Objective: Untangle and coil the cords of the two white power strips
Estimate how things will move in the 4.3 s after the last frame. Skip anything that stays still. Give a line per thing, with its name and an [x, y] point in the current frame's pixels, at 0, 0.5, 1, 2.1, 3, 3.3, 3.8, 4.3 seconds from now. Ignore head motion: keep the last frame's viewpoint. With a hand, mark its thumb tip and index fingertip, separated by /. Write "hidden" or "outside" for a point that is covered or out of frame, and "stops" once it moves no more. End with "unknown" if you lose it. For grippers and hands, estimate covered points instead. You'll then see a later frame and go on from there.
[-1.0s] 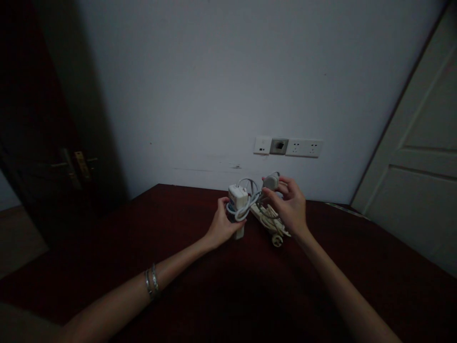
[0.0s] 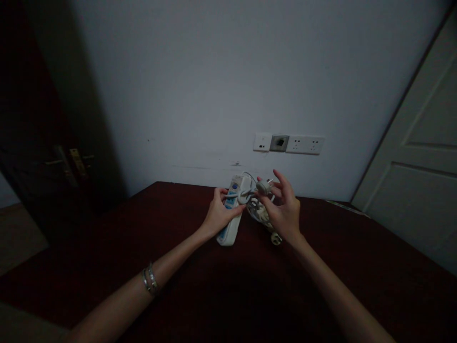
white power strip with blue sockets: [234, 210] [233, 218] [234, 221] [239, 220] [234, 220] [244, 218] [230, 217] [234, 218]
left hand: [244, 206]/[230, 194] [248, 208]/[236, 196] [236, 204]/[235, 202] [234, 193]/[234, 195] [233, 193]/[232, 199] [237, 199]/[237, 202] [235, 190]/[235, 194] [236, 192]/[237, 194]
right hand: [260, 194]/[275, 170] [253, 197]/[262, 176] [251, 200]/[249, 191] [241, 206]/[247, 187] [245, 205]/[239, 194] [250, 200]/[243, 193] [249, 203]/[240, 191] [247, 206]/[240, 190]

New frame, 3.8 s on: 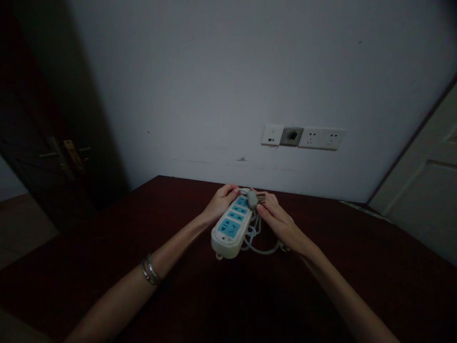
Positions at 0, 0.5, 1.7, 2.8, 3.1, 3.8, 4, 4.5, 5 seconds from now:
white power strip with blue sockets: [235, 222] [239, 223] [235, 227] [242, 210] [242, 211] [242, 210] [243, 210] [240, 216] [242, 215]
left hand: [241, 191]/[240, 194] [242, 193]/[243, 195] [248, 211]/[247, 207] [249, 213]/[246, 206] [249, 210]/[241, 204] [246, 203]/[233, 198] [250, 205]/[236, 198] [246, 213]/[236, 203] [249, 216]/[242, 205]
right hand: [257, 208]/[246, 192] [255, 211]/[247, 192] [251, 222]/[251, 212] [259, 213]/[257, 209] [256, 215]/[252, 206] [254, 205]/[258, 207] [256, 206]/[260, 196] [255, 215]/[255, 202] [255, 216]/[259, 206]

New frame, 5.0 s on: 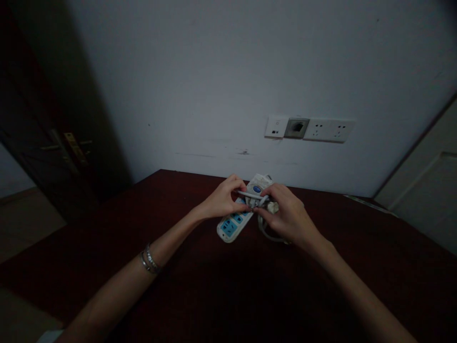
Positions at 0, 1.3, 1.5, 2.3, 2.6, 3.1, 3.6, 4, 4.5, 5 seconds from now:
white power strip with blue sockets: [244, 208] [246, 209] [248, 209] [241, 214] [238, 211] [241, 213] [265, 227] [274, 209] [259, 198] [271, 213]
left hand: [252, 209]/[245, 197] [245, 203]/[246, 201] [246, 203]/[247, 201] [249, 199]/[242, 201] [249, 195]/[237, 198] [254, 202]/[243, 198] [265, 228]/[266, 195] [266, 220]/[267, 200] [248, 217]/[254, 196] [258, 237]/[263, 217]
right hand: [257, 208]/[261, 199] [259, 211]/[259, 207] [259, 211]/[258, 206] [260, 209]/[258, 197] [263, 197]/[262, 184] [264, 205]/[260, 190] [284, 183]/[286, 172] [309, 168]/[316, 158] [317, 166]/[333, 152] [347, 162]/[359, 155]

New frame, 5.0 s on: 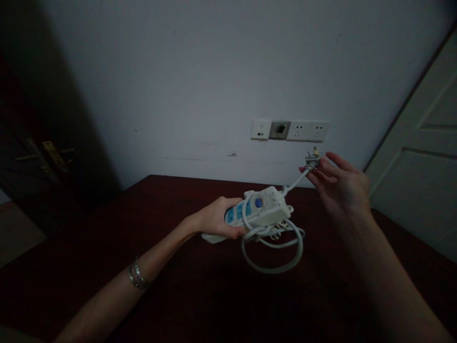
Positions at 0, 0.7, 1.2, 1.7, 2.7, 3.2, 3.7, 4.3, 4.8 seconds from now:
white power strip with blue sockets: [250, 212] [249, 205] [216, 184] [202, 192] [206, 201] stops
cream-white power strip with cord: [271, 226] [271, 226] [271, 226] [271, 226] [271, 226] [271, 226] [259, 207] [260, 206] [255, 207]
left hand: [243, 235]/[249, 216] [249, 218]/[254, 210] [225, 193]/[216, 184] [205, 198]/[203, 188] [206, 210]/[209, 195] [218, 188]/[220, 186] [231, 203]/[232, 202] [238, 213]/[240, 211] [256, 210]/[255, 214]
right hand: [319, 161]/[328, 154] [295, 171]/[289, 173] [271, 185]/[272, 185] [267, 192]/[269, 186] [276, 196]/[275, 192] [273, 215]/[273, 207] [266, 217]/[271, 204] [265, 213]/[272, 201] [260, 217]/[263, 204]

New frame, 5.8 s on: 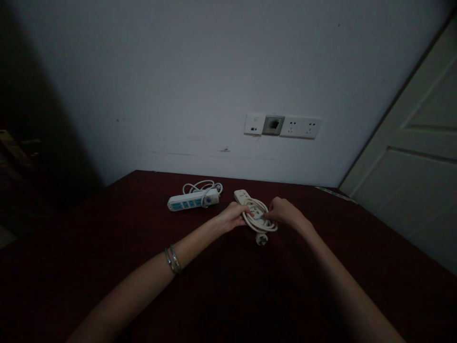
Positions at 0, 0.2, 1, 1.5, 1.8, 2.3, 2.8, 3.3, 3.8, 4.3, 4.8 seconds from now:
cream-white power strip with cord: [251, 208] [250, 208] [248, 211] [247, 212] [247, 212] [245, 212] [245, 213] stops
left hand: [250, 214]/[255, 208] [248, 214]/[252, 210] [244, 208]/[246, 209] [243, 207]/[247, 203] [242, 202]/[244, 195] [240, 197]/[240, 194] [237, 200]/[238, 194] [235, 201]/[234, 193] [230, 201]/[233, 190] [242, 205]/[245, 200] [242, 214]/[251, 210]
right hand: [264, 218]/[270, 218] [262, 216]/[265, 216] [258, 225]/[254, 229] [258, 212]/[258, 214] [259, 205]/[260, 204] [255, 201]/[259, 197] [261, 201]/[259, 195] [259, 203]/[256, 196] [257, 202]/[256, 196] [260, 204]/[259, 210] [281, 173]/[281, 186]

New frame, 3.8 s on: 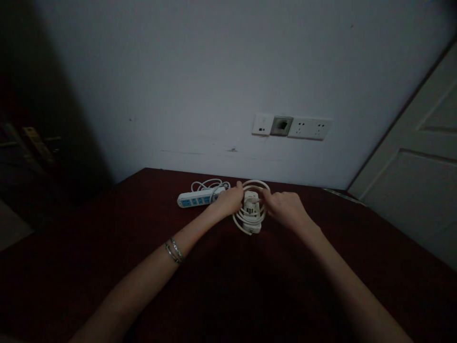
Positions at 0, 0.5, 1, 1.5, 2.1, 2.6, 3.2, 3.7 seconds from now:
cream-white power strip with cord: [252, 212] [252, 212] [251, 212] [251, 211] [251, 218] [254, 228] [252, 233] [254, 263]
left hand: [238, 199]/[241, 188] [250, 203]/[253, 198] [251, 211]/[260, 208] [242, 196]/[244, 192] [205, 219]/[215, 216] [234, 220]/[245, 214] [243, 225]/[236, 240] [209, 27]/[224, 54]
right hand: [265, 200]/[265, 195] [270, 202]/[269, 207] [291, 172]/[290, 185] [304, 177]/[311, 195] [371, 150]/[365, 166] [314, 131]/[328, 148] [313, 171]/[310, 175] [313, 173]/[299, 175]

